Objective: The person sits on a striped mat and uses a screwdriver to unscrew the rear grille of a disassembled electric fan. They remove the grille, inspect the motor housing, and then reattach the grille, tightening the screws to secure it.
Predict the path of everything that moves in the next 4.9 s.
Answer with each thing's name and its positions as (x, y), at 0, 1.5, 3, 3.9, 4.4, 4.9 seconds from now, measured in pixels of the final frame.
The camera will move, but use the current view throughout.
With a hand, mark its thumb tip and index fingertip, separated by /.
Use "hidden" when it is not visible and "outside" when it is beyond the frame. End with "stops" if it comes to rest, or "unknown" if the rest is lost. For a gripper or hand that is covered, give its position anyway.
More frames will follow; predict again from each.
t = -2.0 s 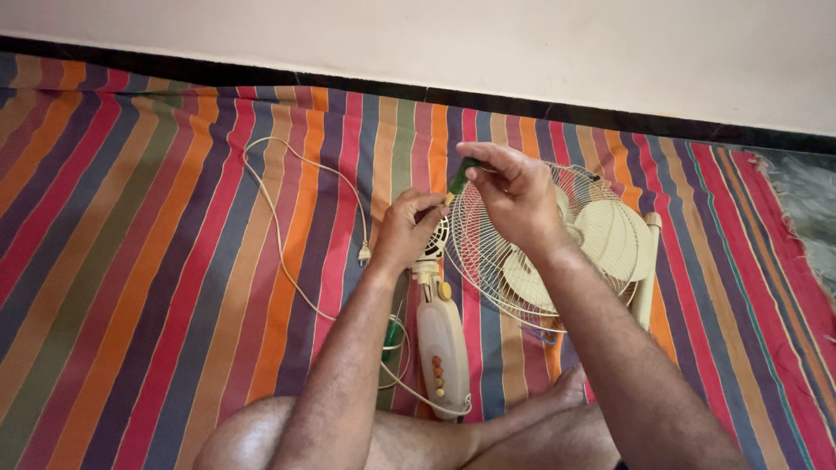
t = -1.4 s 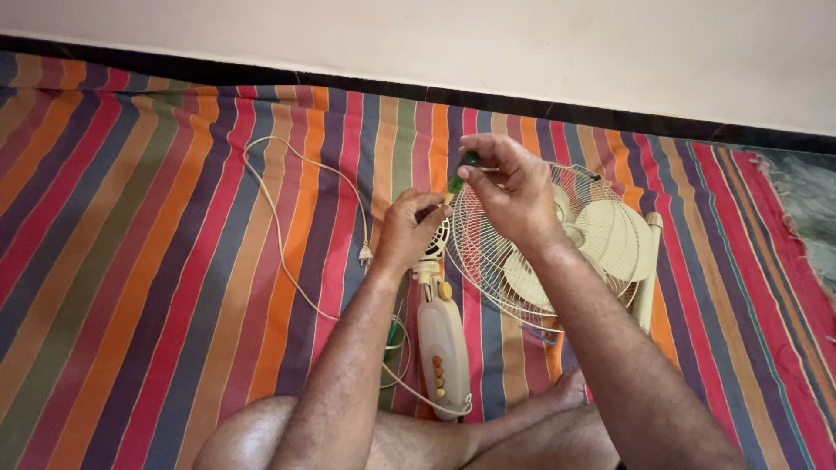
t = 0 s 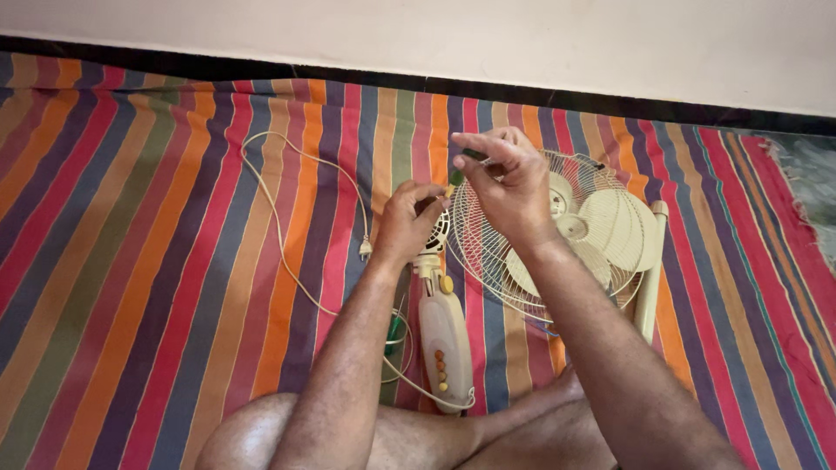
right hand: (458, 161)/(455, 141) (466, 159)/(462, 142) (463, 166)/(455, 142) (445, 161)/(443, 142) (464, 160)/(448, 142) (453, 166)/(437, 139)

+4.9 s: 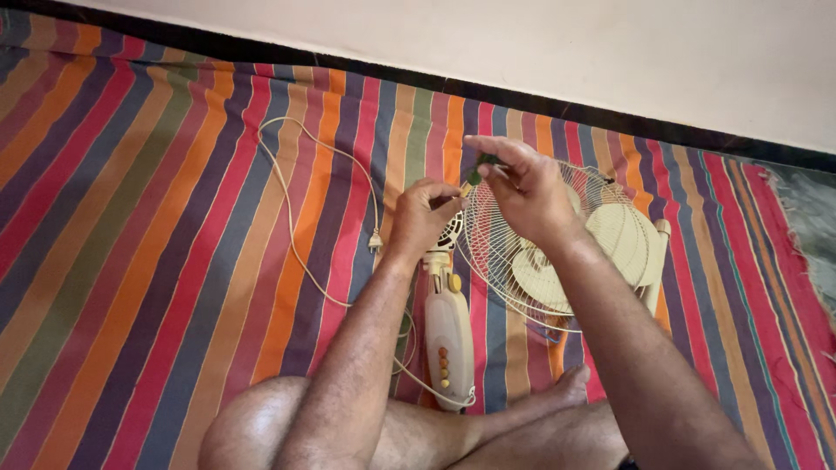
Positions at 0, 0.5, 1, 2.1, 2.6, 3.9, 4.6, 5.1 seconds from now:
green-handled screwdriver with yellow shaft: (474, 178) (482, 182) (571, 237) (474, 228) (473, 227) (460, 247) (515, 188) (508, 177)
left hand: (467, 204)/(460, 197) (444, 216)/(458, 201) (445, 222)/(449, 204) (443, 221)/(449, 206) (443, 220)/(449, 196) (438, 225)/(446, 205) (450, 227)/(451, 212) (453, 227)/(455, 208)
right hand: (479, 167)/(465, 139) (490, 171)/(479, 147) (618, 213)/(620, 191) (461, 223)/(457, 214) (460, 222)/(457, 211) (457, 250)/(457, 218) (529, 171)/(531, 156) (526, 156)/(535, 139)

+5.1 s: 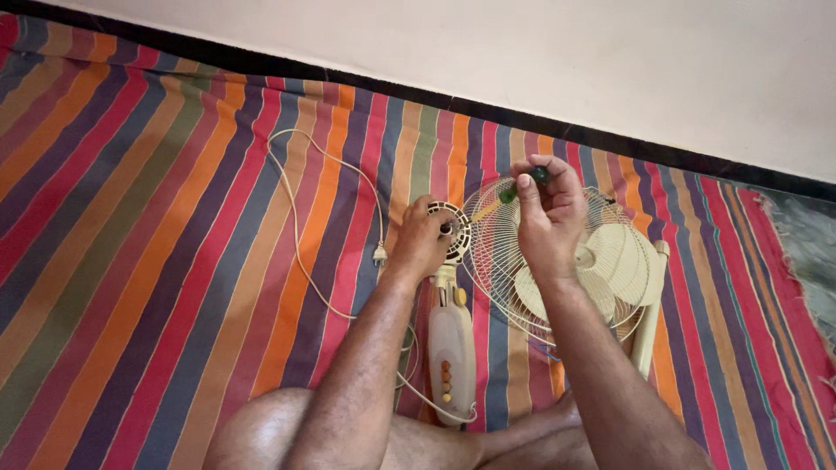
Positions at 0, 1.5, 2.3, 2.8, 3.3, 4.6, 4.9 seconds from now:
green-handled screwdriver with yellow shaft: (507, 196) (495, 198) (486, 197) stops
right hand: (524, 176)/(533, 161) (507, 177)/(515, 163) (497, 188)/(497, 147) (485, 182)/(497, 176) (496, 184)/(488, 132) (491, 182)/(492, 139) (478, 180)/(499, 174)

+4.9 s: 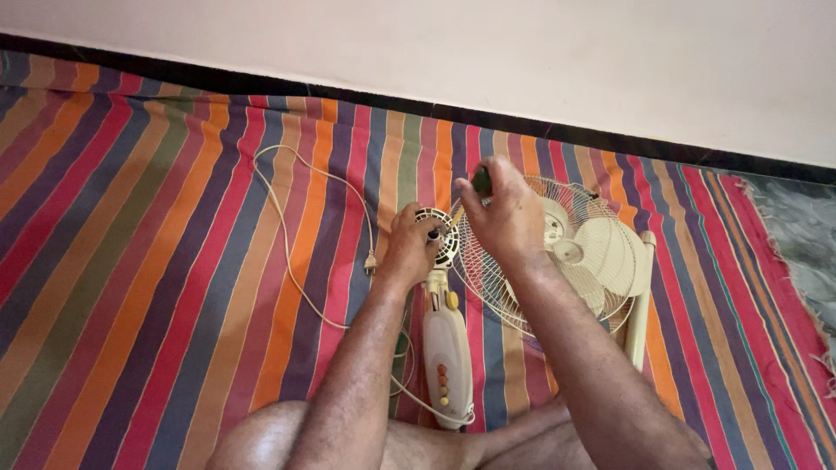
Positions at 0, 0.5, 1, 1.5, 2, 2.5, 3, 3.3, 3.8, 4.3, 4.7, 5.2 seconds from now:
left hand: (441, 247)/(442, 228) (439, 247)/(442, 228) (441, 247)/(439, 219) (438, 249)/(435, 215) (440, 249)/(431, 216) stops
right hand: (461, 182)/(481, 176) (480, 190)/(479, 138) (456, 191)/(475, 172) (470, 198)/(490, 150) (464, 187)/(484, 172) (482, 184)/(481, 151) (478, 194)/(475, 158) (476, 192)/(482, 171) (477, 193)/(492, 155) (471, 194)/(479, 180) (473, 196)/(486, 159) (470, 191)/(471, 166)

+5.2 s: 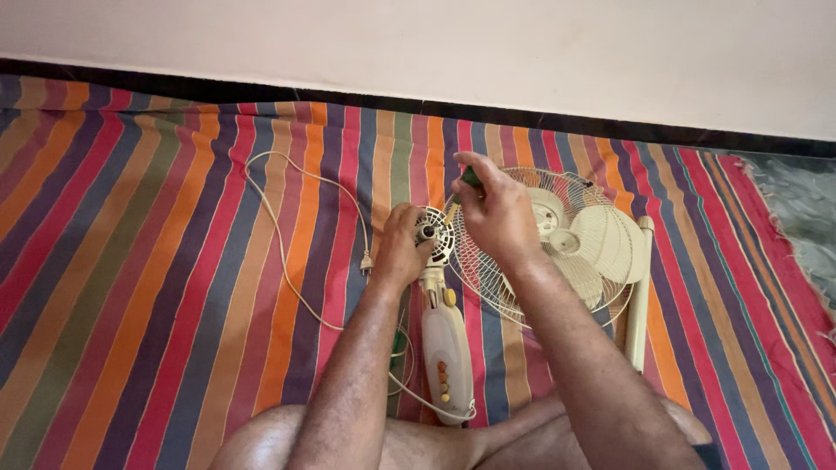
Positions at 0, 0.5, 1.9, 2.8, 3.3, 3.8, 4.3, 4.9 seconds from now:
green-handled screwdriver with yellow shaft: (461, 192) (474, 191) (452, 184) (455, 173) (446, 177) (446, 179) (449, 182) (454, 181)
right hand: (458, 182)/(458, 157) (465, 186)/(477, 185) (447, 175)/(454, 143) (444, 166)/(457, 125) (451, 169)/(448, 124) (441, 167)/(445, 131) (446, 171)/(440, 132) (451, 166)/(452, 132)

